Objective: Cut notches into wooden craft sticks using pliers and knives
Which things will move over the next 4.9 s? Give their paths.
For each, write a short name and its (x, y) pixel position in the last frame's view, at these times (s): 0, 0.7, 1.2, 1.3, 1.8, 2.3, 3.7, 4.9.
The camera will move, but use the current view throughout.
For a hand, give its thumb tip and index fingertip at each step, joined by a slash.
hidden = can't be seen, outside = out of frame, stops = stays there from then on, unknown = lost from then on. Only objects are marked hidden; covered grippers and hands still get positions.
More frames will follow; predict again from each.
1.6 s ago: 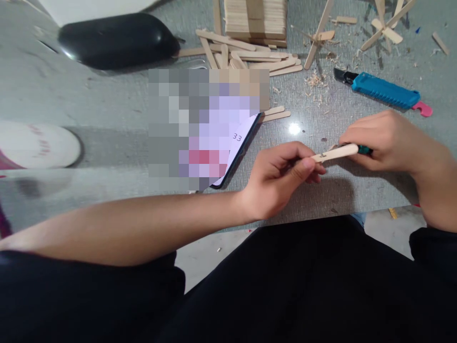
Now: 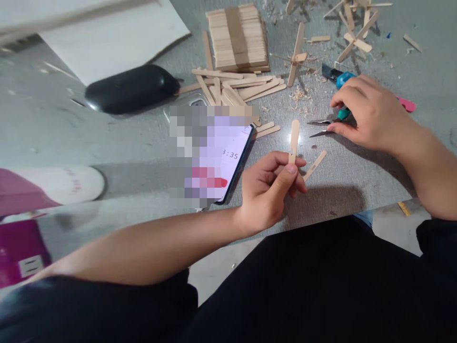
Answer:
green-handled needle-nose pliers: (341, 118) (381, 115) stops
slotted wooden craft stick: (293, 155) (290, 154) (292, 154) (293, 155) (309, 162) (304, 160) (295, 178) (323, 219)
slotted wooden craft stick: (314, 167) (313, 159) (308, 153) (308, 154) (305, 166) (305, 161) (291, 188) (318, 232)
left hand: (302, 161)/(303, 168) (294, 163)/(297, 174) (292, 159)/(292, 179) (293, 161)/(292, 180) (313, 171)/(309, 184) (308, 169)/(308, 181) (295, 188)/(306, 195) (318, 225)/(332, 234)
right hand: (328, 127)/(328, 112) (322, 151)/(321, 156) (320, 153)/(320, 156) (322, 154)/(319, 157) (318, 165)/(315, 169) (319, 156)/(310, 155) (323, 175)/(310, 129) (310, 138)/(302, 117)

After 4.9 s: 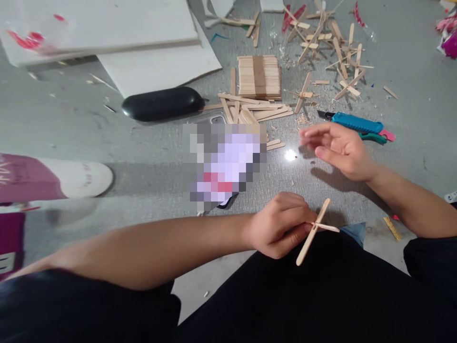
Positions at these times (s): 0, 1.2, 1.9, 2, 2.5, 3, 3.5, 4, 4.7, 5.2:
slotted wooden craft stick: (318, 226) (330, 215) (329, 239) (330, 240) (327, 243) (328, 236) (329, 221) (323, 197) (306, 166) (293, 141)
slotted wooden craft stick: (313, 231) (326, 217) (325, 240) (326, 241) (323, 244) (323, 240) (325, 225) (319, 202) (311, 174) (303, 150)
plain wooden craft stick: (273, 147) (283, 143) (294, 151) (287, 163) (272, 165) (299, 146) (299, 127) (314, 115) (291, 144) (290, 140)
left hand: (312, 232)/(325, 239) (323, 216)/(328, 219) (322, 239)/(331, 235) (322, 241)/(332, 237) (322, 244)/(329, 239) (321, 236)/(326, 235) (319, 220)/(324, 221) (315, 198)/(316, 198) (296, 141)/(292, 142) (301, 149)/(294, 155)
right hand: (311, 154)/(304, 138) (292, 142)/(295, 145) (315, 155)/(310, 158) (309, 165)/(298, 165) (286, 177)/(288, 184) (313, 154)/(307, 157) (315, 140)/(311, 148) (325, 122)/(318, 125) (296, 156)/(299, 160) (348, 121)/(348, 120)

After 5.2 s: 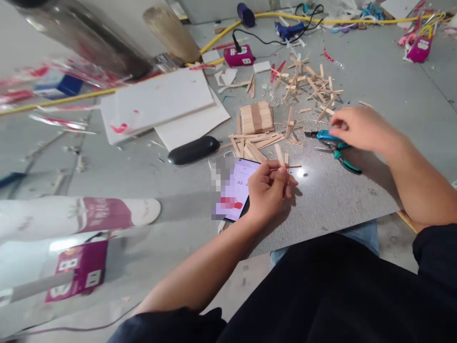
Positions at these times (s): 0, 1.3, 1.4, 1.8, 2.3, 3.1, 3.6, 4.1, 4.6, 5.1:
pink craft knife: hidden (372, 108) (363, 114) (306, 151) (302, 159) (300, 158) (297, 156) (297, 156) (297, 159) (300, 160)
plain wooden craft stick: (281, 159) (285, 159) (285, 158) (284, 157) (288, 160) (291, 162) (291, 163) (288, 160) (281, 156) (282, 157)
left hand: (288, 164)/(286, 171) (296, 170)/(295, 172) (297, 169)/(295, 172) (294, 162)/(289, 179) (296, 166)/(297, 171) (296, 171)/(290, 171) (296, 171)/(292, 172) (295, 171)/(289, 171) (290, 166)/(283, 168) (291, 166)/(281, 169)
right hand: (332, 133)/(333, 132) (372, 122)/(382, 119) unknown

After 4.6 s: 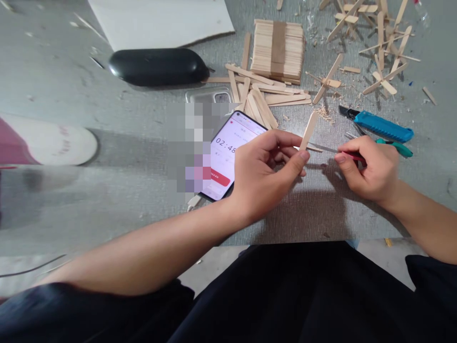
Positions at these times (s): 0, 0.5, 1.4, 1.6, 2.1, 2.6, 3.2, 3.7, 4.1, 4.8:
left hand: (316, 153)/(305, 151) (317, 154)/(302, 152) (317, 152)/(302, 157) (315, 153)/(300, 157) (311, 154)/(300, 157) (309, 157)/(300, 158) (307, 157)/(296, 162) (312, 147)/(290, 156) (316, 149)/(294, 159) (318, 155)/(300, 163)
right hand: (334, 156)/(338, 159) (335, 156)/(338, 158) (335, 155)/(337, 158) (334, 156)/(338, 159) (334, 156)/(338, 159) (335, 156)/(339, 158) (335, 158)/(341, 163) (342, 153)/(348, 159) (341, 156)/(347, 160) (339, 158)/(343, 159)

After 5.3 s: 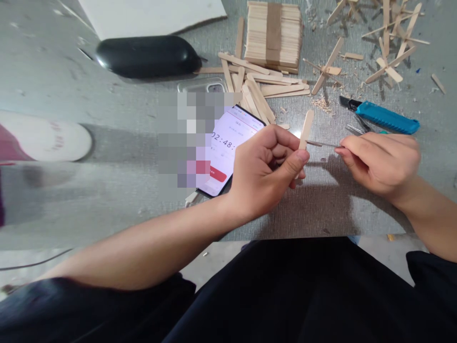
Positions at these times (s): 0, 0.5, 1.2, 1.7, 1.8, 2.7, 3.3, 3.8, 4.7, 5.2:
pink craft knife: (338, 147) (336, 147) (335, 151) (336, 151) (336, 151) (336, 151) (334, 154) (333, 157) (345, 140) (340, 145)
plain wooden craft stick: (306, 133) (307, 137) (304, 136) (302, 135) (303, 135) (304, 136) stops
left hand: (318, 151)/(297, 157) (322, 157)/(298, 158) (303, 154)/(296, 160) (306, 153)/(296, 162) (307, 154)/(296, 161) (313, 156)/(297, 161) (306, 155)/(296, 162) (302, 155)/(292, 160) (314, 152)/(291, 160) (322, 150)/(293, 157)
right hand: (337, 151)/(343, 153) (337, 152)/(344, 158) (338, 156)/(342, 159) (340, 158)/(344, 156) (339, 157)/(342, 155) (340, 158)/(341, 154) (336, 159)/(338, 155) (339, 159)/(342, 164) (345, 141)/(351, 149) (332, 147)/(345, 151)

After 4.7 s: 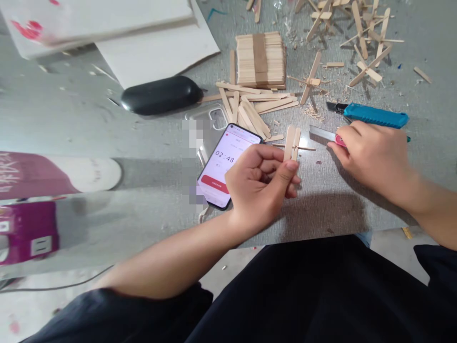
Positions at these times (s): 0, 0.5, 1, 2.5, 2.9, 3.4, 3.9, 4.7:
pink craft knife: (338, 140) (335, 146) (346, 131) hidden (363, 187) (359, 181) (354, 183) (354, 185)
plain wooden craft stick: (288, 147) (292, 145) (314, 158) (307, 173) (307, 183) (309, 174) stops
left hand: (303, 156)/(286, 166) (310, 153)/(288, 163) (311, 166)/(305, 168) (297, 168)/(302, 177) (296, 173)/(304, 179) (296, 165)/(301, 172) stops
right hand: (337, 141)/(346, 148) (327, 148)/(341, 150) (335, 131)/(343, 143) unknown

